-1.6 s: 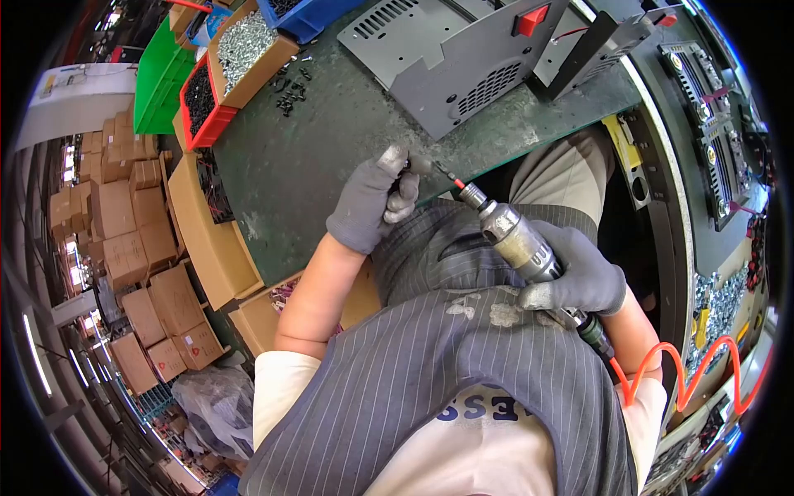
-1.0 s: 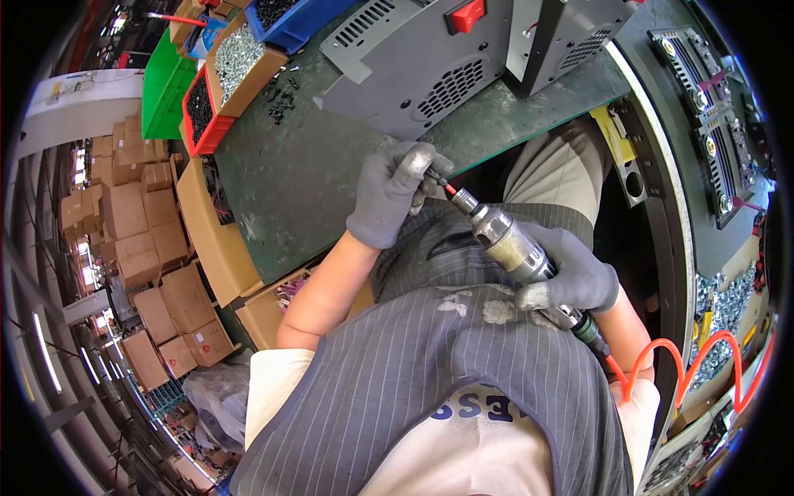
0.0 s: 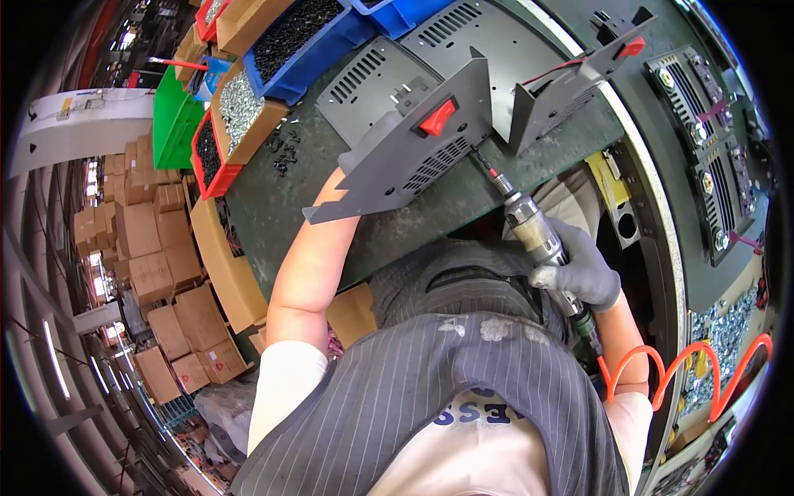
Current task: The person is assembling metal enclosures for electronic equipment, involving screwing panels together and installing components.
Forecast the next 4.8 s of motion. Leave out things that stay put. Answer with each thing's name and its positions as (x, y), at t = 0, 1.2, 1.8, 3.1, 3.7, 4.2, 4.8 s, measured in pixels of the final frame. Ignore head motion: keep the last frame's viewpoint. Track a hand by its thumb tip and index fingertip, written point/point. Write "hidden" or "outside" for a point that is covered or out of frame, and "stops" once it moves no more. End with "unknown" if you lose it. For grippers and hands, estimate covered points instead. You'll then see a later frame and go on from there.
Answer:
pneumatic screwdriver with orange hose: (542, 246) (651, 307) (655, 242) stops
gray L-shaped metal chassis with red switch: (397, 130) (395, 128) (415, 123) (294, 219) (288, 212) (292, 206) (284, 222)
gray L-shaped metal chassis with red switch: (527, 74) (527, 74) (527, 74) (384, 126) (421, 114) stops
black front panel with vents and terminals: (722, 198) (722, 198) (722, 198) (722, 198) (722, 198) (748, 238) outside
left hand: (420, 128)/(434, 121) (276, 31)/(277, 24) (398, 199)/(388, 162) (267, 225)/(262, 212) (258, 239)/(249, 221) (270, 225)/(260, 214) (264, 237)/(255, 232)
right hand: (534, 284)/(527, 232) (633, 320)/(638, 299) (647, 261)/(632, 253) (351, 111)/(341, 75) unknown

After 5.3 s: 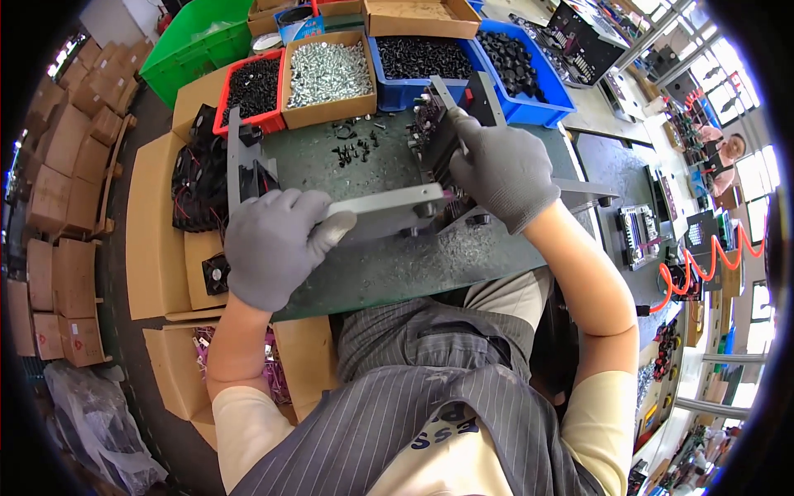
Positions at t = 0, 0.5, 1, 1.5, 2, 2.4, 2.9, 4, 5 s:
gray L-shaped metal chassis with red switch: (341, 217) (373, 193) (347, 198) stops
black front panel with vents and terminals: (638, 234) (638, 234) (638, 234) (638, 234) (634, 232) (639, 226) (574, 136) (548, 131) (557, 137)
left hand: (359, 220)/(318, 215) (396, 195)/(362, 179) (521, 159)/(529, 122) (502, 110)/(487, 97) (499, 91)/(481, 79) (563, 148)/(548, 121) (529, 197)/(514, 177) (529, 128)/(533, 91) (251, 98)/(251, 94)
right hand: (470, 151)/(462, 118) (459, 140)/(473, 108) (663, 289)/(651, 290) (613, 266)/(615, 257) (627, 261)/(621, 263) (645, 250)/(643, 248) (593, 148)/(591, 130) (607, 153)/(599, 136) (600, 321)/(597, 312)

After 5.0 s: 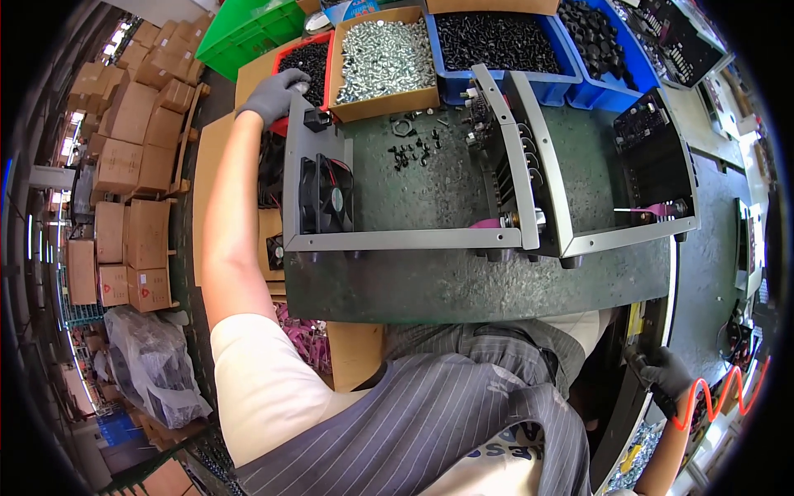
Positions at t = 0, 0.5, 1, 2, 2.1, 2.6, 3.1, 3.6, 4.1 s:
pneumatic screwdriver with orange hose: (650, 378) (648, 369) (647, 364) (660, 390) (634, 370) (595, 359) (607, 379) (604, 386) (624, 383)
handful of small black screws: hidden (280, 79) (268, 56) (569, 290) stops
left hand: (308, 85)/(309, 79) (280, 65)/(293, 64) (274, 6)/(312, 0) (516, 266)/(534, 252) (511, 272)/(521, 261) (527, 308)/(539, 301) (560, 284)/(570, 280) (585, 290)/(598, 261) (628, 312)/(632, 290)
right hand: (646, 374)/(648, 360) (644, 368)/(647, 355) (631, 379)/(640, 343) (647, 433)/(661, 388) (622, 407)/(642, 352) (591, 375)/(579, 335) (589, 410)/(586, 360) (584, 424)/(583, 371) (597, 418)/(609, 363)

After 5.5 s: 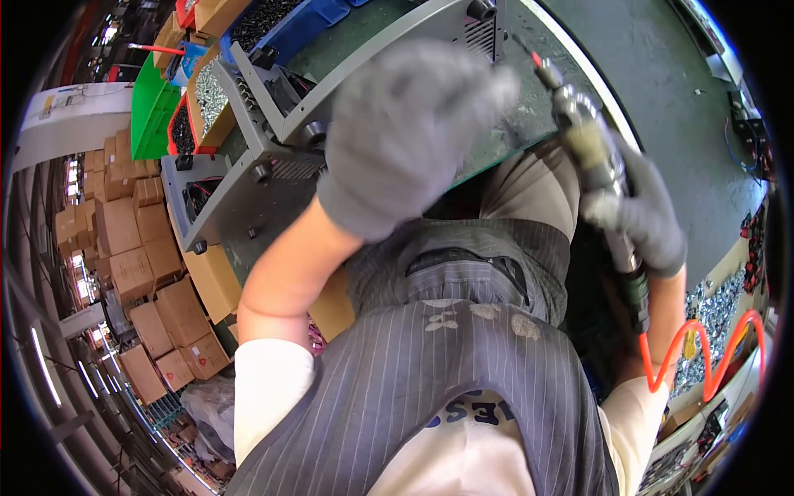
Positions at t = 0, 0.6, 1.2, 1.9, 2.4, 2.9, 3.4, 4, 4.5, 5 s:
pneumatic screwdriver with orange hose: (598, 167) (542, 235) (535, 249) (549, 234) (576, 146) (575, 152) (580, 203) (579, 225) (559, 226) (574, 190)
gray L-shaped metal chassis with red switch: (366, 68) (366, 68) (366, 68) (366, 68) (396, 65) (384, 72) stops
left hand: (479, 90)/(483, 64) (437, 142)/(442, 122) (435, 130)/(458, 135) (464, 119)/(477, 134) (439, 24)/(395, 30) (443, 21)/outside (518, 108)/(516, 95) (478, 106)/(493, 102) (478, 101)/(492, 113) (503, 133)/(496, 142)
right hand: (591, 207)/(577, 136) (533, 276)/(527, 213) (537, 311)/(520, 240) (552, 299)/(532, 221) (568, 175)/(560, 127) (570, 190)/(559, 133) (583, 232)/(566, 182) (584, 276)/(559, 210) (566, 285)/(542, 206) (574, 235)/(558, 173)

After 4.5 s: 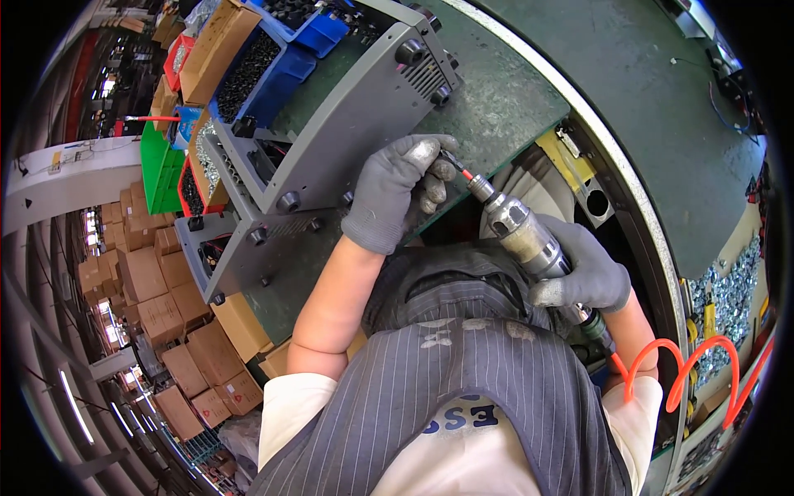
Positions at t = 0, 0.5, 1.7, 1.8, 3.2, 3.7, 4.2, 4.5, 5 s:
pneumatic screwdriver with orange hose: (531, 244) (543, 206) (535, 149) (535, 146) (530, 233) (515, 258) (501, 256) stops
gray L-shaped metal chassis with red switch: (347, 124) (347, 124) (347, 146) (345, 146) (339, 133) stops
left hand: (432, 140)/(453, 146) (456, 168)/(460, 173) (395, 99)/(394, 77) (394, 99)/(393, 76) (412, 204)/(409, 191) (411, 191)/(411, 187) (408, 192)/(411, 188) (411, 193)/(413, 187) (405, 202)/(419, 188)
right hand: (540, 303)/(516, 226) (544, 252)/(527, 190) (541, 172)/(517, 146) (545, 170)/(518, 147) (524, 273)/(522, 226) (511, 294)/(509, 246) (498, 297)/(497, 247) (497, 300)/(497, 244) (498, 288)/(490, 248)

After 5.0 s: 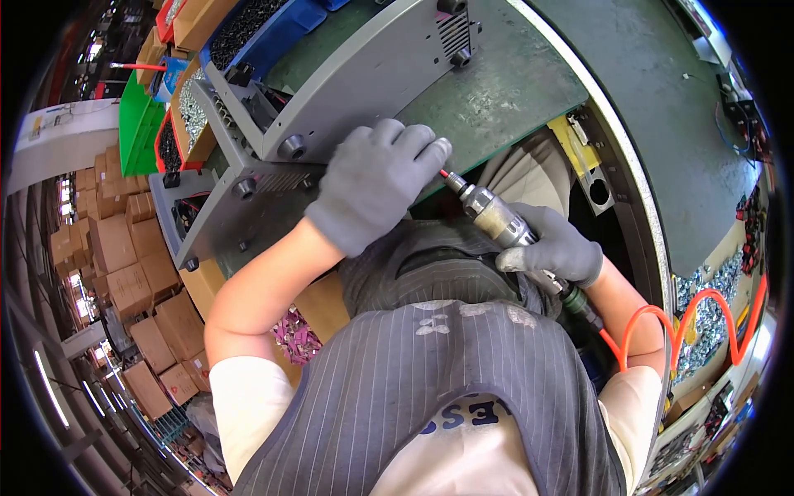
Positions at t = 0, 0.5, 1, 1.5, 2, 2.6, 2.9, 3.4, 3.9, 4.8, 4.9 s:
pneumatic screwdriver with orange hose: (505, 229) (557, 171) (549, 168) (546, 159) (525, 215) (484, 271) (453, 275) (429, 274) (399, 248) (381, 235) (389, 235)
gray L-shaped metal chassis with red switch: (226, 211) (226, 211) (226, 211) (226, 211) (226, 211) (226, 211) (226, 211) (226, 211) (226, 211) (244, 217) (244, 211)
gray L-shaped metal chassis with red switch: (354, 81) (364, 90) (369, 93) (370, 92) (355, 96) stops
black front panel with vents and terminals: (221, 124) (221, 124) (221, 124) (221, 124) (221, 124) (221, 124) (221, 124) (221, 124) (221, 124) (235, 133) (227, 131)
black front panel with vents and terminals: hidden outside (476, 4) hidden hidden hidden hidden hidden hidden hidden hidden
left hand: (416, 165)/(434, 151) (403, 79)/(405, 62) (398, 87)/(409, 67) (405, 83)/(414, 62) (395, 203)/(395, 187) (356, 169)/(378, 167) (332, 188)/(359, 180) (320, 195)/(345, 187) (233, 215)/(218, 205) (256, 181)/(233, 193) (251, 183)/(228, 184)
right hand: (505, 265)/(494, 224) (547, 204)/(547, 160) (539, 193)/(537, 167) (530, 182)/(531, 155) (517, 251)/(519, 206) (483, 324)/(471, 257) (455, 326)/(441, 262) (433, 326)/(423, 266) (388, 283)/(389, 237) (368, 264)/(378, 234) (379, 277)/(388, 234)

